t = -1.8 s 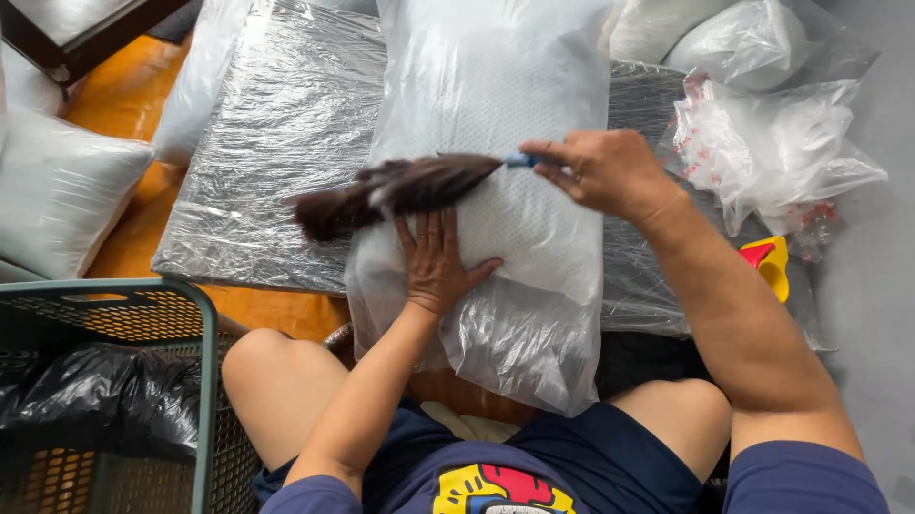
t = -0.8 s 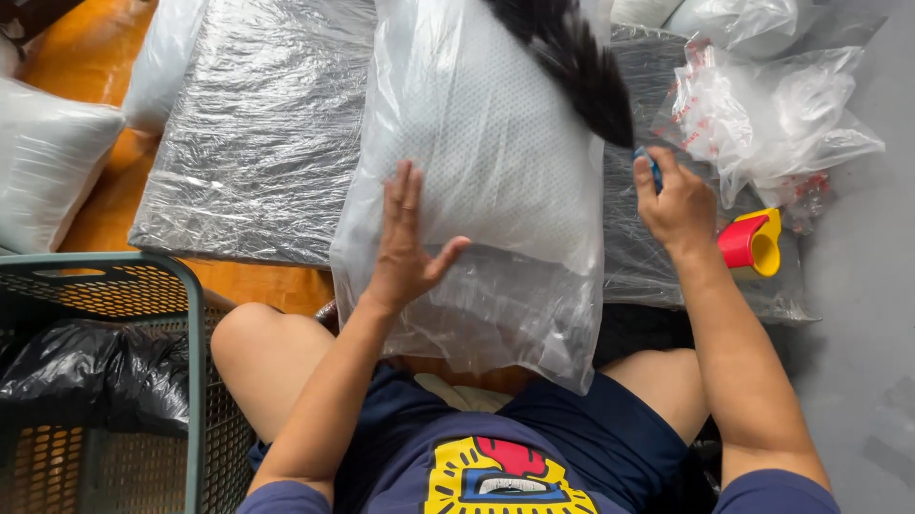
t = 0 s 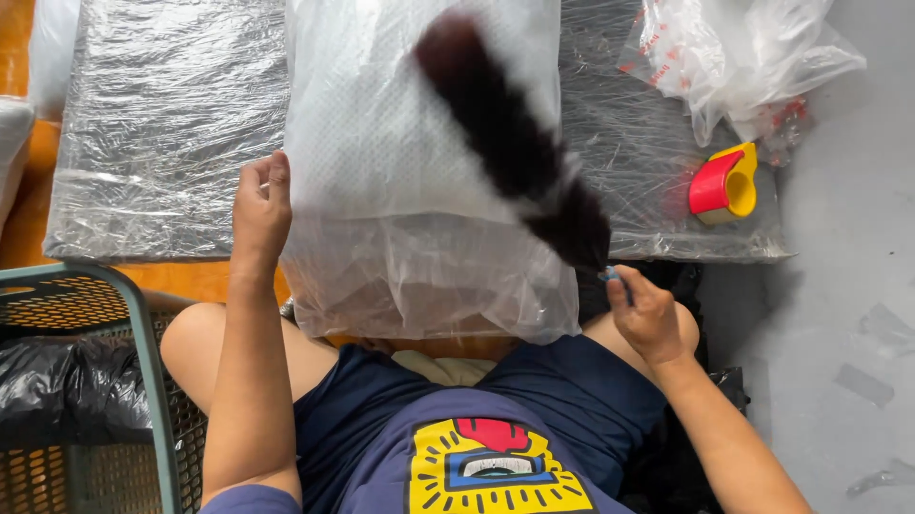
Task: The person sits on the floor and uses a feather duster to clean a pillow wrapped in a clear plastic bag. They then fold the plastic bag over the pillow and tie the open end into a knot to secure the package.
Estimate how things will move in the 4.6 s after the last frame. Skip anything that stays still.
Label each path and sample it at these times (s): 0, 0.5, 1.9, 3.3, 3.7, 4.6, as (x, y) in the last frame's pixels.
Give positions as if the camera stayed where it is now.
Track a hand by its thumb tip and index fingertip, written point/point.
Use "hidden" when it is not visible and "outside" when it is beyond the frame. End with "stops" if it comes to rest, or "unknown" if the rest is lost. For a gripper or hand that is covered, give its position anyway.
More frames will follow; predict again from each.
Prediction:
feather duster with blue handle: (526, 160) (565, 66) outside (498, 46) (637, 92) (658, 103)
white pillow in clear plastic bag: (425, 143) (431, 125) stops
left hand: (280, 151)/(278, 165) (296, 165)/(290, 174) (266, 151)/(241, 147) (264, 154)/(242, 146) (258, 144)/(238, 143) (413, 218)/(354, 143)
right hand: (613, 284)/(609, 275) (624, 195)/(630, 178) outside (588, 154)/(594, 151) (632, 170)/(670, 145) (545, 266)/(615, 207)

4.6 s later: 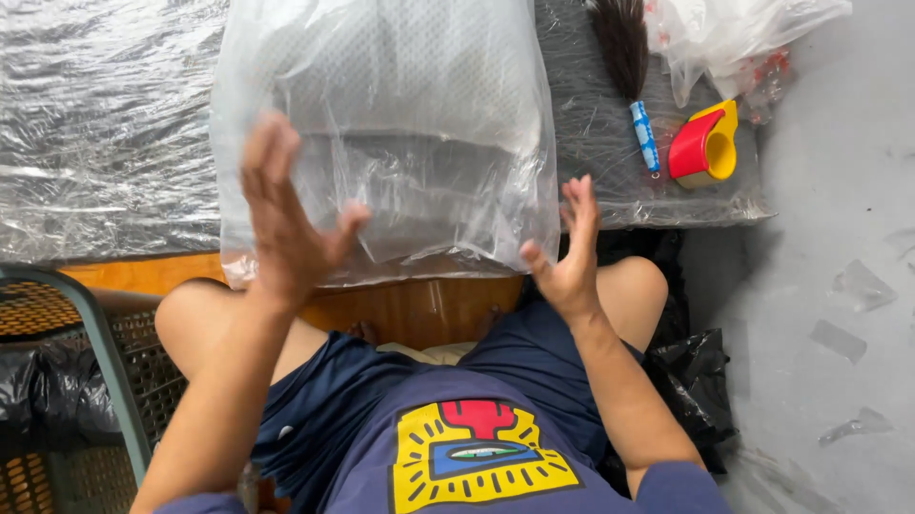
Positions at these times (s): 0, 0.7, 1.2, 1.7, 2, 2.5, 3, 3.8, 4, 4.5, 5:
white pillow in clear plastic bag: (389, 100) (389, 100) (390, 110) (391, 107) (388, 105) (393, 104) (386, 120) (385, 125) (389, 121) (389, 121) (384, 115)
grey vacuum hose with nozzle: hidden hidden hidden hidden hidden hidden hidden hidden (508, 293) (524, 286) (534, 273)
left hand: (371, 207)/(298, 127) (469, 218)/(465, 199) (489, 298)/(484, 285) (452, 211)/(454, 225) (454, 213)/(456, 231) (469, 222)/(470, 234) (469, 216)/(460, 228) (434, 229)/(476, 247) (445, 210)/(513, 218) (513, 241)/(540, 213) (519, 257)/(522, 214)
right hand: (518, 248)/(590, 182) (498, 332)/(501, 312) (512, 230)/(545, 194) (522, 211)/(545, 179) (540, 198)/(540, 188) (534, 186)/(545, 176) (528, 226)/(538, 188) (500, 266)/(505, 245) (499, 310)/(506, 278) (526, 315)/(530, 277) (531, 283)/(539, 248)

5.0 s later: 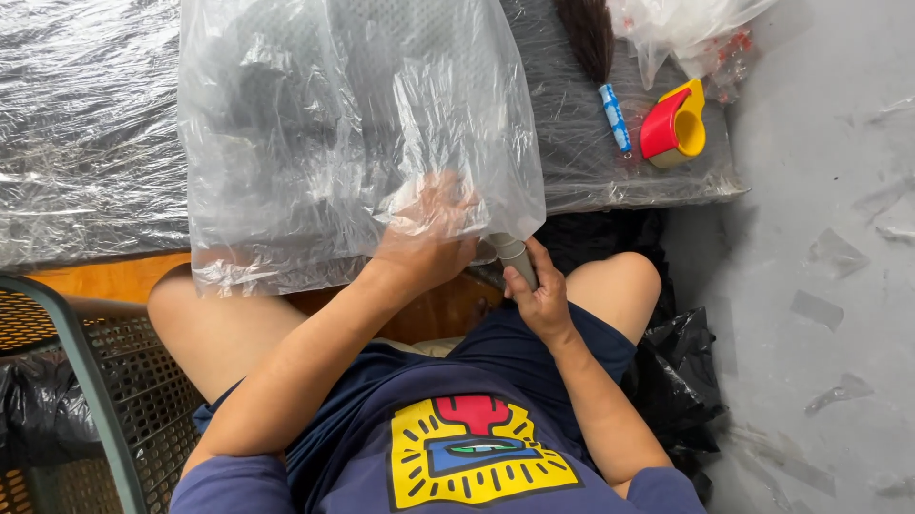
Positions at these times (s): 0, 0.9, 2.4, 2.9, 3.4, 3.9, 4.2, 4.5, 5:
grey vacuum hose with nozzle: (513, 257) (508, 240) (497, 266) (497, 278) (491, 282) (485, 279) (483, 278) (483, 269) hidden
left hand: (496, 241)/(497, 198) (421, 201)/(454, 193) (443, 224)/(418, 218) (467, 198)/(447, 202) (481, 211)/(457, 175) (496, 175)/(457, 188) (495, 179)/(458, 188) (495, 175)/(461, 182) (491, 168)/(461, 172)
right hand: (511, 267)/(517, 233) (502, 245)/(508, 216) (481, 212)/(505, 175) (483, 211)/(506, 174) (478, 209)/(502, 181) (486, 207)/(512, 178) (489, 212)/(506, 192) (489, 207)/(511, 180) (488, 207)/(504, 162)

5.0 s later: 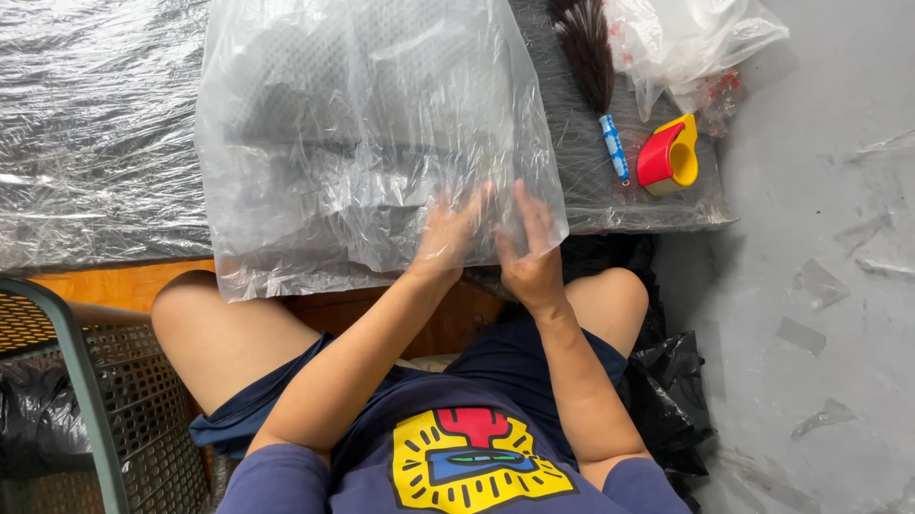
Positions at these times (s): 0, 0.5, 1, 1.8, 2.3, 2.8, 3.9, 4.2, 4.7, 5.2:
white pillow in clear plastic bag: (372, 114) (377, 112) (375, 114) (362, 104) (354, 109) (362, 113) (381, 117) (386, 114) (384, 102) (391, 90)
left hand: (502, 188)/(470, 191) (503, 199)/(477, 198) (495, 191)/(474, 200) (468, 216)/(460, 192) (440, 205)/(458, 188) (497, 197)/(496, 175) (426, 253)/(445, 216) (459, 295)/(461, 229) (345, 170)/(276, 197) (369, 118)/(337, 164)
right hand: (497, 225)/(515, 183) (495, 225)/(511, 204) (480, 270)/(491, 230) (474, 163)/(471, 173) (485, 119)/(449, 155) (449, 179)/(455, 171) (451, 146)/(448, 166) (441, 180)/(454, 178) (454, 176)/(461, 175) (444, 184)/(453, 175)

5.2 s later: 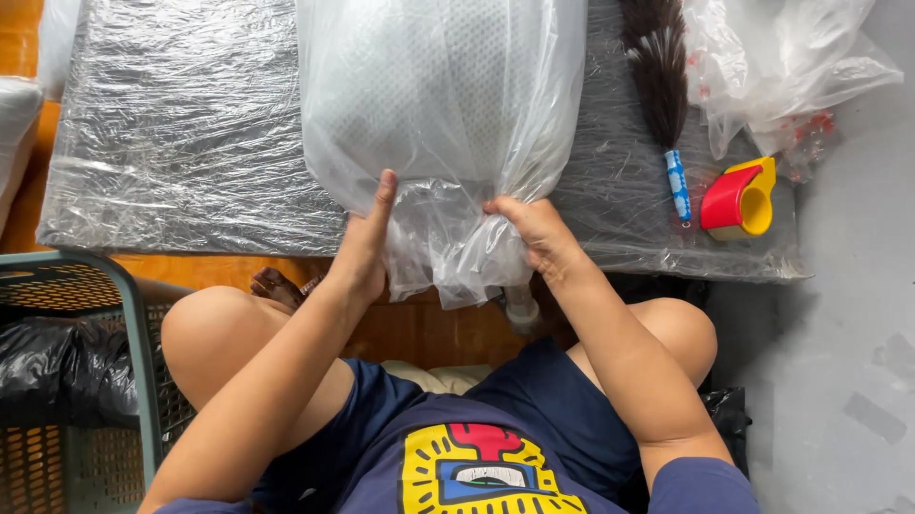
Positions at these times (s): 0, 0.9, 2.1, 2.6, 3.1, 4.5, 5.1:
white pillow in clear plastic bag: (440, 114) (435, 106) (442, 69) (436, 77) (447, 81) (399, 143) (386, 144)
grey vacuum hose with nozzle: (520, 304) (494, 306) (496, 302) (493, 301) (495, 304) (461, 321) (460, 323)
left hand: (411, 151)/(379, 183) (441, 218)/(418, 212) (438, 231)/(424, 213) (411, 193)/(402, 196) (435, 213)/(431, 188) outside outside
right hand: (484, 208)/(495, 198) (447, 200)/(462, 183) (426, 199)/(440, 184) (430, 195)/(443, 179) (432, 195)/(443, 189) (422, 199)/(438, 205) (421, 205)/(435, 212)

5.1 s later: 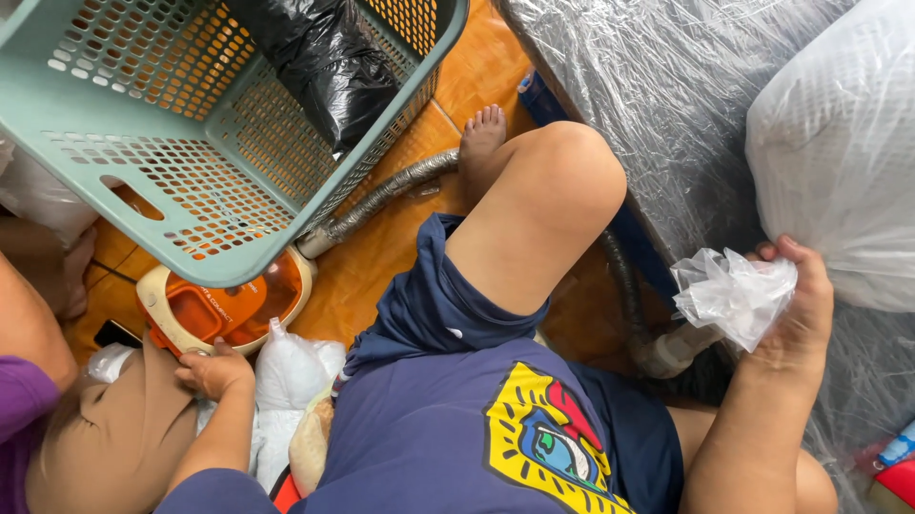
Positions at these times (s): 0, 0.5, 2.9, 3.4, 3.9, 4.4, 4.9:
white pillow in clear plastic bag: (844, 164) (851, 168) outside outside outside outside outside
grey vacuum hose with nozzle: (675, 348) (675, 351) (713, 355) (717, 388) (706, 387) stops
left hand: (217, 342)/(200, 355) (246, 341)/(203, 354) unknown
right hand: (783, 239)/(786, 258) (780, 243)/(785, 260) (788, 239)/(781, 255) (789, 271)/(785, 283) (746, 278)/(740, 294) (736, 278)/(729, 293) (737, 278)/(732, 289)

